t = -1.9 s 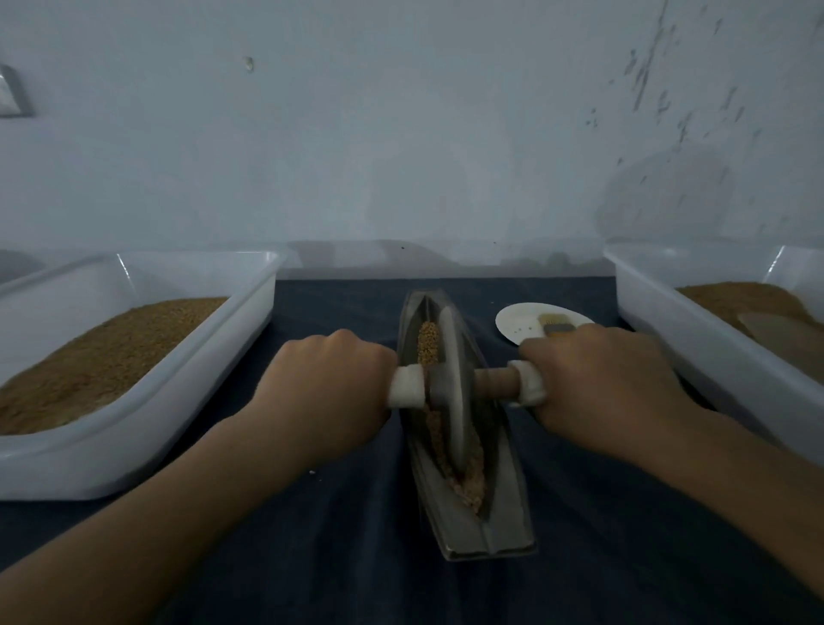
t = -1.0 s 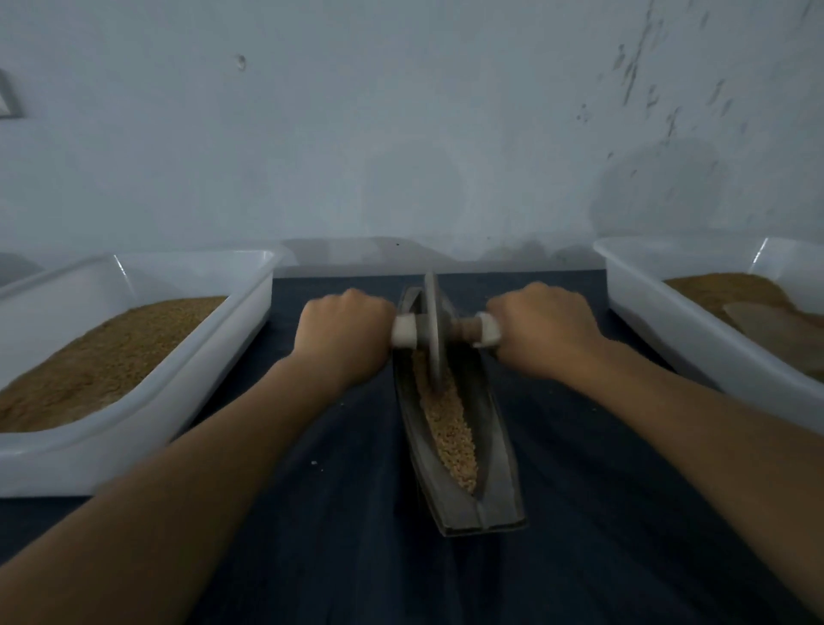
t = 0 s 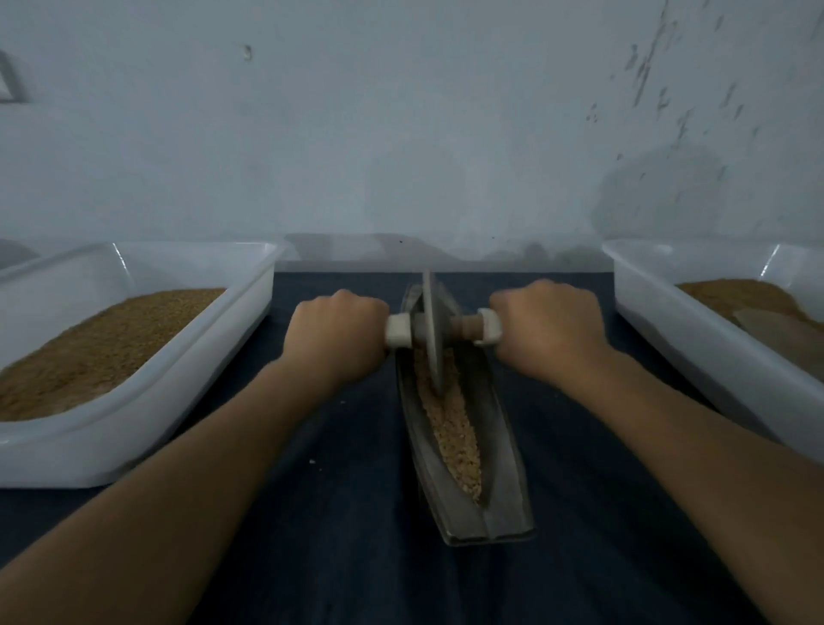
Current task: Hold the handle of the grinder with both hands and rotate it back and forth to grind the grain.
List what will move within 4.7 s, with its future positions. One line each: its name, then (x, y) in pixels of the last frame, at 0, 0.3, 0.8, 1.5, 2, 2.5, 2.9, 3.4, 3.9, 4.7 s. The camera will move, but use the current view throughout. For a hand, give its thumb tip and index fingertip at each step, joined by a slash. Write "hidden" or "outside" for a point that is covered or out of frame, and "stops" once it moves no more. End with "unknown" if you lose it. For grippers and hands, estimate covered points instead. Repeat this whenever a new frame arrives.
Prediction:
metal grinding wheel with wrapped handles: (433, 330) (448, 381) (454, 352) (460, 388) (441, 347) (440, 322) (439, 346) (456, 386) (459, 396) (442, 333)
left hand: (384, 340)/(373, 330) (368, 403)/(363, 382) (382, 355)/(377, 347) (357, 415)/(352, 397) (372, 362)/(364, 353) (381, 322)/(373, 316) (375, 348)/(367, 346) (369, 402)/(369, 370) (364, 427)/(365, 390) (380, 333)/(378, 329)
right hand: (497, 336)/(502, 328) (524, 381)/(546, 371) (511, 365)/(532, 364) (531, 390)/(551, 378) (511, 360)/(520, 350) (490, 327)/(500, 319) (496, 347)/(517, 341) (520, 390)/(534, 377) (532, 407)/(542, 389) (490, 339)/(506, 335)

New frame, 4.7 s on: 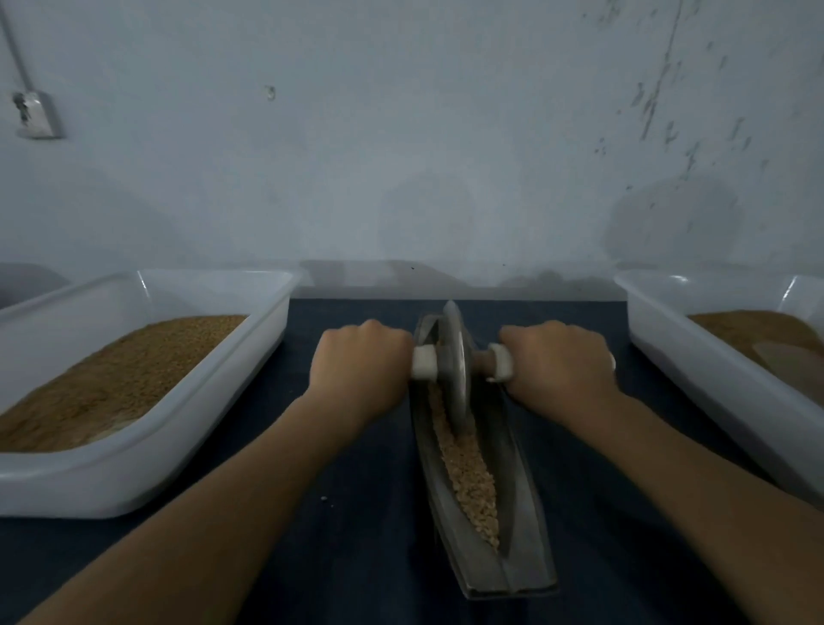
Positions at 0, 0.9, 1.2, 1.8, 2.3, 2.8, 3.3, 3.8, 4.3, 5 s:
metal grinding wheel with wrapped handles: (456, 363) (462, 396) (450, 360) (448, 352) (456, 390) (478, 423) (471, 417) (459, 381) (447, 359) (462, 396)
left hand: (394, 363)/(392, 359) (386, 419)/(384, 395) (392, 358)/(389, 359) (398, 355)/(395, 350) (386, 394)/(382, 378) (374, 442)/(382, 408) (376, 435)/(377, 412) (390, 381)/(387, 373) (389, 363)/(387, 362) (386, 398)/(383, 401)
right hand: (503, 370)/(520, 367) (528, 402)/(544, 398) (502, 364)/(511, 358) (499, 360)/(512, 351) (515, 385)/(533, 378) (551, 427)/(565, 412) (542, 419)/(564, 411) (516, 380)/(537, 377) (508, 367)/(520, 360) (518, 394)/(545, 396)

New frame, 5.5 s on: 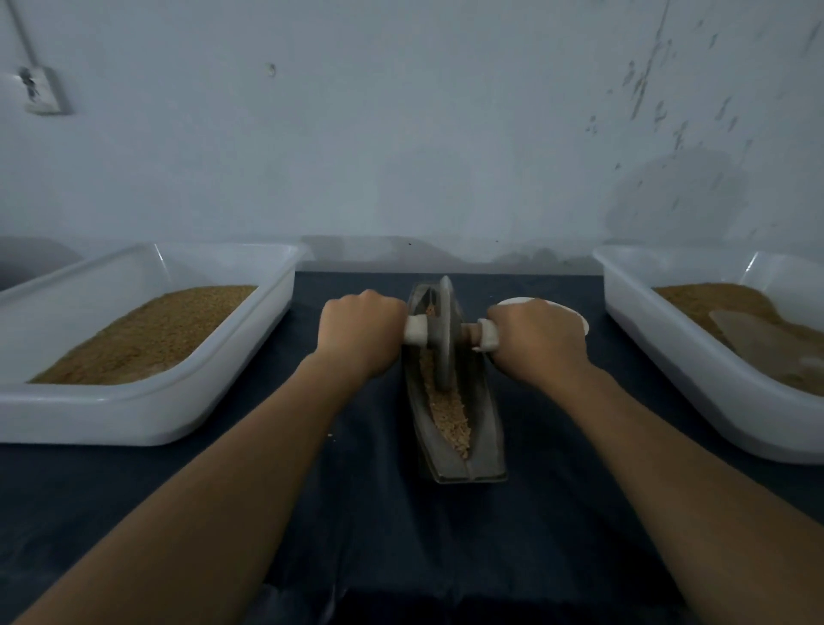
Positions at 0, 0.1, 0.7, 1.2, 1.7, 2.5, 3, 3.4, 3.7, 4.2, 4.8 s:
metal grinding wheel with wrapped handles: (445, 332) (451, 354) (452, 361) (443, 334) (440, 327) (448, 361) (443, 333) (445, 337) (454, 356) (440, 328) (444, 327)
left hand: (386, 331)/(389, 330) (385, 347)/(385, 345) (385, 365)/(382, 355) (386, 332)/(387, 333) (387, 323)/(388, 321) (374, 366)/(366, 363) (380, 337)/(375, 338) (379, 333)/(375, 331) (372, 359)/(370, 353) (378, 337)/(374, 338) (384, 336)/(378, 332)
right hand: (498, 341)/(507, 342) (508, 358)/(523, 358) (511, 365)/(527, 365) (496, 339)/(505, 337) (490, 333)/(493, 326) (512, 368)/(518, 354) (496, 342)/(506, 338) (497, 338)/(502, 333) (506, 360)/(524, 357) (497, 339)/(505, 334) (491, 338)/(503, 336)

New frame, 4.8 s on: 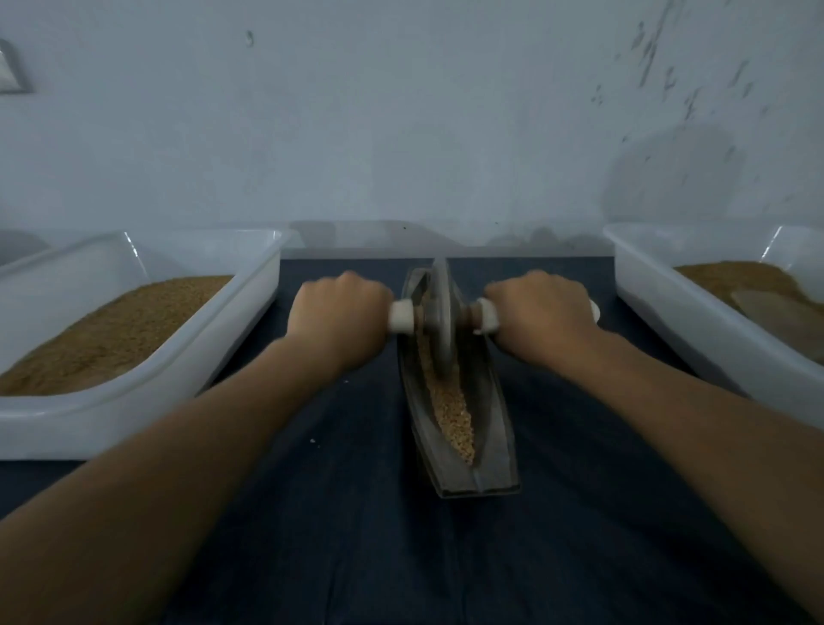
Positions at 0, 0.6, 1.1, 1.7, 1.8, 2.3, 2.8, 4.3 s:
metal grinding wheel with wrapped handles: (443, 316) (442, 324) (437, 315) (434, 311) (443, 332) (441, 302) (435, 296) (453, 355)
left hand: (377, 327)/(369, 323) (374, 341)/(367, 334) (377, 316)/(369, 318) (378, 316)/(371, 314) (374, 347)/(369, 342) (380, 304)/(376, 300) (384, 308)/(374, 305) (372, 363)/(364, 363)
right hand: (495, 327)/(509, 324) (504, 337)/(516, 331) (491, 318)/(498, 311) (492, 309)/(493, 306) (505, 338)/(518, 336) (486, 307)/(493, 308) (478, 302)/(486, 300) (522, 359)/(535, 350)

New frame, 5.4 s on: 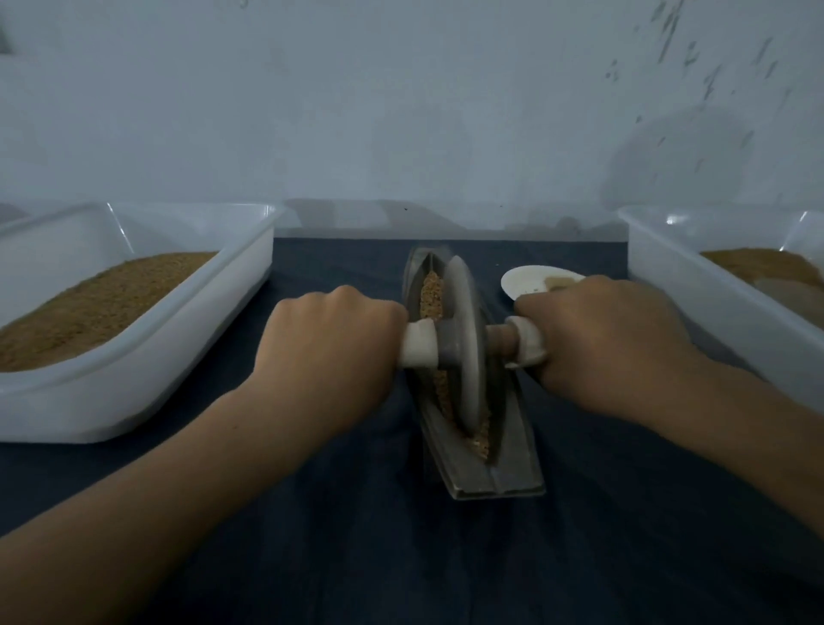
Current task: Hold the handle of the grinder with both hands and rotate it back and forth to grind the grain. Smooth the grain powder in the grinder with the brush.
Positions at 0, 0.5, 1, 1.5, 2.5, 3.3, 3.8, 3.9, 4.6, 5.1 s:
metal grinding wheel with wrapped handles: (465, 343) (470, 347) (451, 308) (439, 282) (394, 230) (383, 226) (372, 231) (376, 233) (355, 233) (360, 234)
boat-shaped metal grinder trough: (467, 383) (467, 383) (467, 383) (467, 383) (465, 377) (454, 336) stops
small orange-handled brush: (560, 283) (560, 283) (560, 283) (560, 283) (560, 283) (560, 283) (560, 283) (574, 298) (421, 190) (354, 252)
left hand: (370, 356)/(372, 339) (373, 364)/(373, 347) (380, 318)/(378, 311) (377, 286)/(374, 288) (398, 291)/(386, 296) (401, 281)/(388, 291) (399, 280)/(387, 289) (400, 281)/(389, 290) (371, 286)/(371, 300) (375, 285)/(373, 297)
right hand: (529, 346)/(554, 338) (536, 356)/(562, 348) (513, 323)/(531, 318) (495, 283)/(507, 276) (464, 302)/(461, 306) (466, 285)/(461, 307) (562, 301)/(589, 255) (578, 345)/(601, 290) (461, 214)/(465, 224) (438, 281)/(455, 312)

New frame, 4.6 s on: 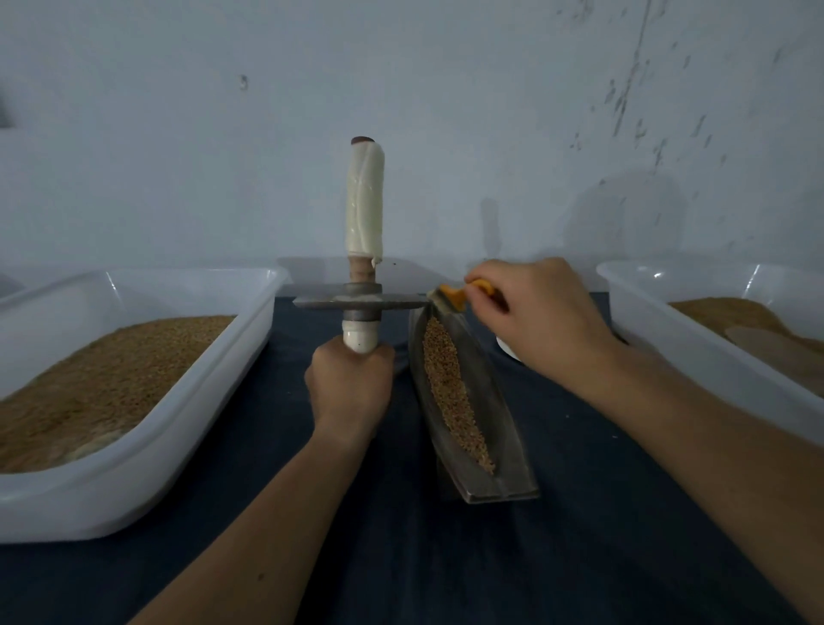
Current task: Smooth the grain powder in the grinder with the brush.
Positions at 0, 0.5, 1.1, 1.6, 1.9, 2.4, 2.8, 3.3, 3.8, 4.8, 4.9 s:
metal grinding wheel with wrapped handles: (362, 302) (367, 302) (377, 299) (372, 299) (378, 299) (371, 297) (373, 297) (375, 298) (376, 297) (383, 299) (385, 300)
small orange-handled brush: (461, 295) (449, 364) (441, 360) (438, 355) (448, 370) (512, 399) (472, 408) (469, 417) (466, 420) (460, 337) (458, 316)
left hand: (379, 351)/(378, 365) (383, 350)/(380, 362) (391, 352)/(387, 362) (388, 351)/(385, 360) (392, 354)/(387, 361) (385, 352)/(383, 359) (387, 352)/(385, 357) (390, 351)/(387, 357) stops
right hand: (466, 286)/(469, 293) (452, 352)/(467, 379) (445, 349)/(460, 370) (451, 370)/(451, 375) (464, 372)/(456, 376) (532, 355)/(533, 382) (480, 383)/(485, 406) (459, 369)/(477, 400) (455, 364)/(469, 398) (472, 302)/(469, 317) (471, 292)/(470, 305)

